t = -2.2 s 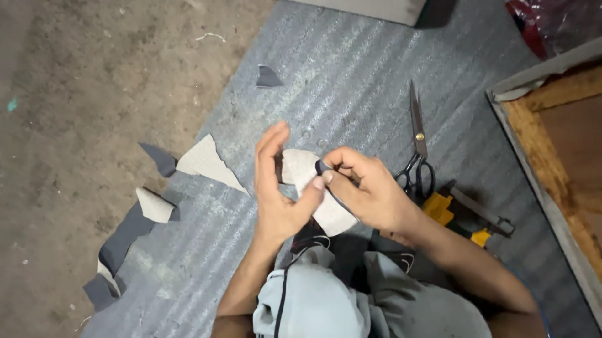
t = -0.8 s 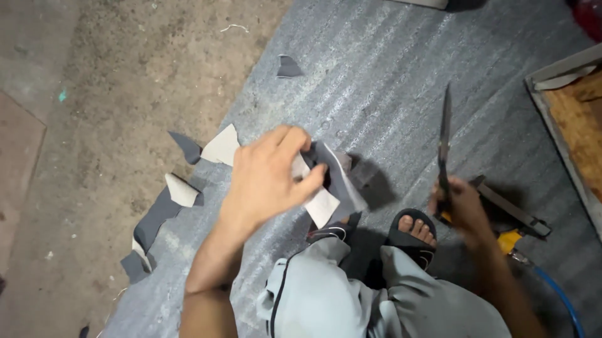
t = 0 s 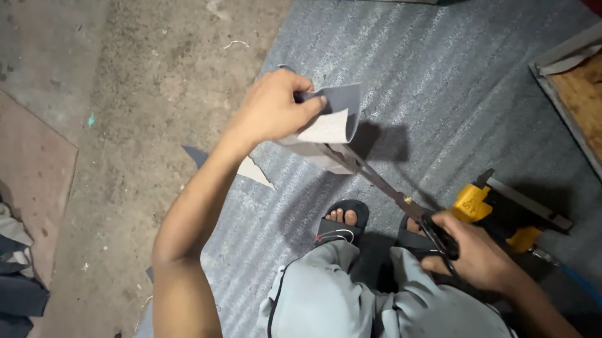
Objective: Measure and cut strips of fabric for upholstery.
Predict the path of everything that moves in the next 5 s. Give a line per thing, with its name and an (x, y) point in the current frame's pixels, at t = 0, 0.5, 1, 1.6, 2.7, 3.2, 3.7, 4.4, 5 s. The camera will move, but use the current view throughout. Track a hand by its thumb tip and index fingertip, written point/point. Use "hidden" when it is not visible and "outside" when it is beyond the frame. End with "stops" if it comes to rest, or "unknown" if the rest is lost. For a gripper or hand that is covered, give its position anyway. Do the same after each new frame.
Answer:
large black-handled scissors: (404, 200) (391, 168) (375, 187) (364, 202) (353, 173) (398, 176) (390, 205) (351, 103) (364, 211)
fabric-wrapped wooden panel: (317, 148) (325, 143) (318, 150) (323, 159) (330, 162) (321, 173) (312, 173) (322, 181) (310, 159)
folded grey and white fabric offcut: (334, 113) (334, 94) (327, 90) (337, 102) (330, 95) (352, 98) stops
left hand: (317, 104)/(303, 111) (325, 118)/(321, 79) (276, 67)/(298, 52) (332, 123)/(333, 122) (292, 111)/(305, 104) (297, 163)/(305, 153) (279, 178)/(276, 176) (310, 179)/(307, 175) (248, 146)/(270, 124)
right hand: (417, 263)/(424, 228) (380, 227)/(394, 197) (375, 242)/(393, 207) (371, 257)/(379, 217) (352, 227)/(358, 226) (398, 221)/(409, 209) (416, 262)/(414, 233) (344, 171)/(355, 159) (386, 259)/(391, 246)

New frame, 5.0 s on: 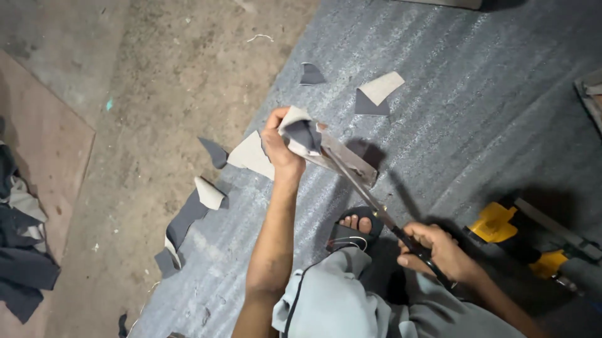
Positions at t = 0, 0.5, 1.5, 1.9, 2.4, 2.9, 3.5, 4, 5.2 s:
large black-handled scissors: (379, 210) (378, 212) (387, 198) (402, 188) (420, 190) (407, 116) (436, 93) (437, 114) (456, 196)
fabric-wrapped wooden panel: (329, 152) (329, 151) (329, 149) (330, 155) (337, 157) (356, 168) (349, 182) (350, 186) (332, 175)
left hand: (268, 133)/(291, 113) (269, 109)/(313, 107) (295, 114)/(296, 112) (311, 122)/(304, 135) (332, 118)/(314, 124) (353, 145)/(352, 141) (343, 176)/(340, 168) (363, 189)/(340, 177) (330, 166)/(320, 159)
right hand: (397, 261)/(403, 248) (396, 263)/(401, 246) (395, 247)/(403, 229) (399, 235)/(414, 220) (405, 225)/(426, 206) (378, 158)/(400, 143) (382, 173)/(403, 156) (399, 173)/(423, 159) (483, 250)/(485, 215)

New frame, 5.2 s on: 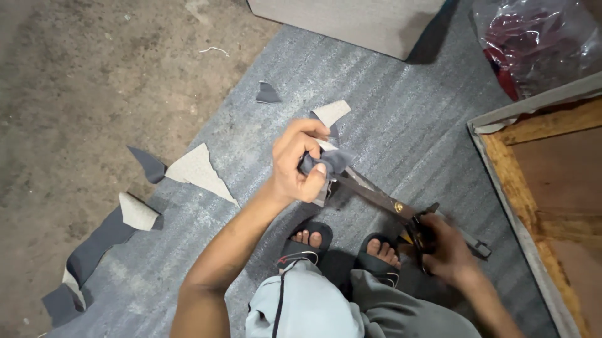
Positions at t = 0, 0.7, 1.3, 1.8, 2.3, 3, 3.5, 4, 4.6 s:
large black-handled scissors: (397, 207) (404, 206) (408, 209) (430, 226) (440, 227) (472, 223) (491, 221) (482, 228) (443, 220)
left hand: (320, 163)/(311, 156) (320, 164)/(316, 151) (320, 165)/(313, 154) (325, 169)/(316, 162) (327, 170)/(316, 164) (331, 175)/(320, 167) (335, 179)/(324, 170) (335, 183)/(321, 166) (316, 170)/(322, 146)
right hand: (419, 253)/(419, 223) (425, 250)/(429, 220) (443, 261)/(434, 230) (440, 282)/(462, 252) (450, 285)/(467, 265) (496, 284)/(519, 276) (574, 306)/(563, 278) (519, 300)/(552, 288) (460, 277)/(472, 261)

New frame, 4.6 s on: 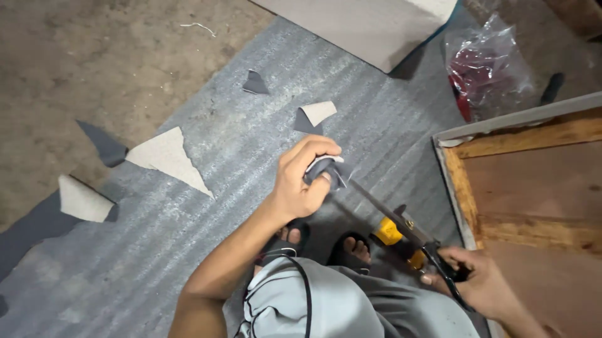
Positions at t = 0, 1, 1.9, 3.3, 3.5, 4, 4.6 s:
large black-handled scissors: (407, 228) (410, 148) (410, 148) (384, 193) (394, 231) (390, 226) (397, 223)
fabric-wrapped wooden panel: (325, 173) (334, 165) (336, 176) (334, 173) (331, 173) (330, 178) (329, 178)
left hand: (321, 175)/(331, 152) (335, 154)/(338, 143) (340, 176)/(339, 171) (336, 170)/(333, 167) (329, 169)/(329, 164) (326, 177)/(327, 169) (328, 176)/(329, 165)
right hand: (423, 278)/(432, 263) (351, 156)/(355, 152) (363, 161)/(357, 161) (378, 234)/(384, 224) (397, 285)/(408, 249) (395, 277)/(409, 242) (405, 266)/(423, 244)

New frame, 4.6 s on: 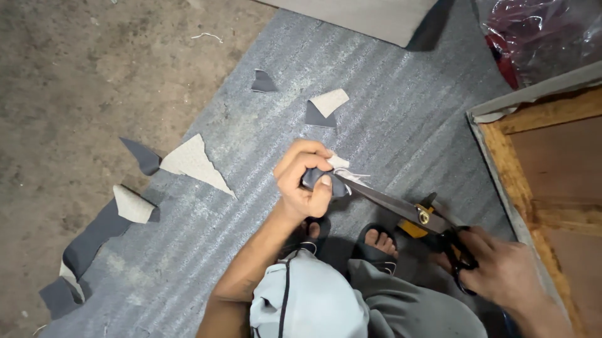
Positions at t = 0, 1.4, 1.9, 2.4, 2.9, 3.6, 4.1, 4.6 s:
large black-handled scissors: (421, 216) (404, 220) (420, 215) (422, 181) (401, 144) stops
fabric-wrapped wooden panel: (325, 177) (324, 175) (326, 176) (329, 174) (324, 184) (328, 174) (333, 169) (339, 185)
small grey fabric snippet: (352, 176) (362, 156) (357, 163) (381, 131) (409, 96) stops
left hand: (324, 174)/(324, 163) (324, 172)/(315, 162) (328, 176)/(317, 166) (327, 172)/(317, 163) (313, 221)/(330, 161) (332, 183)/(333, 152) (350, 190)/(340, 151) (358, 195)/(344, 163)
right hand: (436, 262)/(457, 238) (414, 260)/(429, 242) (428, 251)/(455, 235) (415, 222)/(423, 220) (376, 171)/(385, 146) (326, 192)/(332, 167) (334, 205)/(330, 177) (360, 198)/(347, 180)

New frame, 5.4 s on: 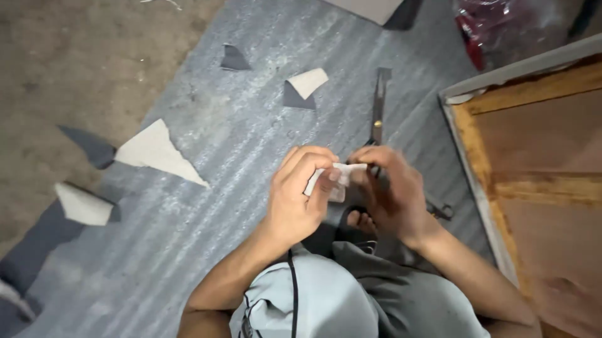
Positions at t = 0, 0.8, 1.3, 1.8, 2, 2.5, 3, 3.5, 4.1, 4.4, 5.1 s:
yellow pneumatic staple gun: (433, 211) (433, 211) (433, 211) (433, 211) (433, 211) (419, 204) (390, 187) (379, 208) (366, 209) (371, 213) (394, 190)
fabric-wrapped wooden panel: (327, 181) (342, 183) (342, 176) (321, 176) (312, 173) (307, 176) (304, 175) (299, 176) (298, 174) (302, 174) (274, 176)
left hand: (337, 169)/(330, 166) (346, 187)/(345, 163) (337, 182)/(340, 165) (339, 190)/(332, 146) (319, 178)/(310, 154) (299, 168)/(289, 166) (297, 171)/(286, 168) (290, 183)/(287, 169) (285, 184)/(283, 167) (303, 203)/(293, 154) (236, 164)/(229, 159)
right hand: (357, 166)/(369, 153) (353, 190)/(341, 201) (341, 196)/(345, 188) (322, 189)/(312, 196) (312, 179)/(296, 188) (380, 205)/(382, 186) (365, 207)/(364, 191) (343, 213)/(337, 192) (332, 213)/(328, 194) (342, 218)/(341, 200) (377, 210)/(386, 175)

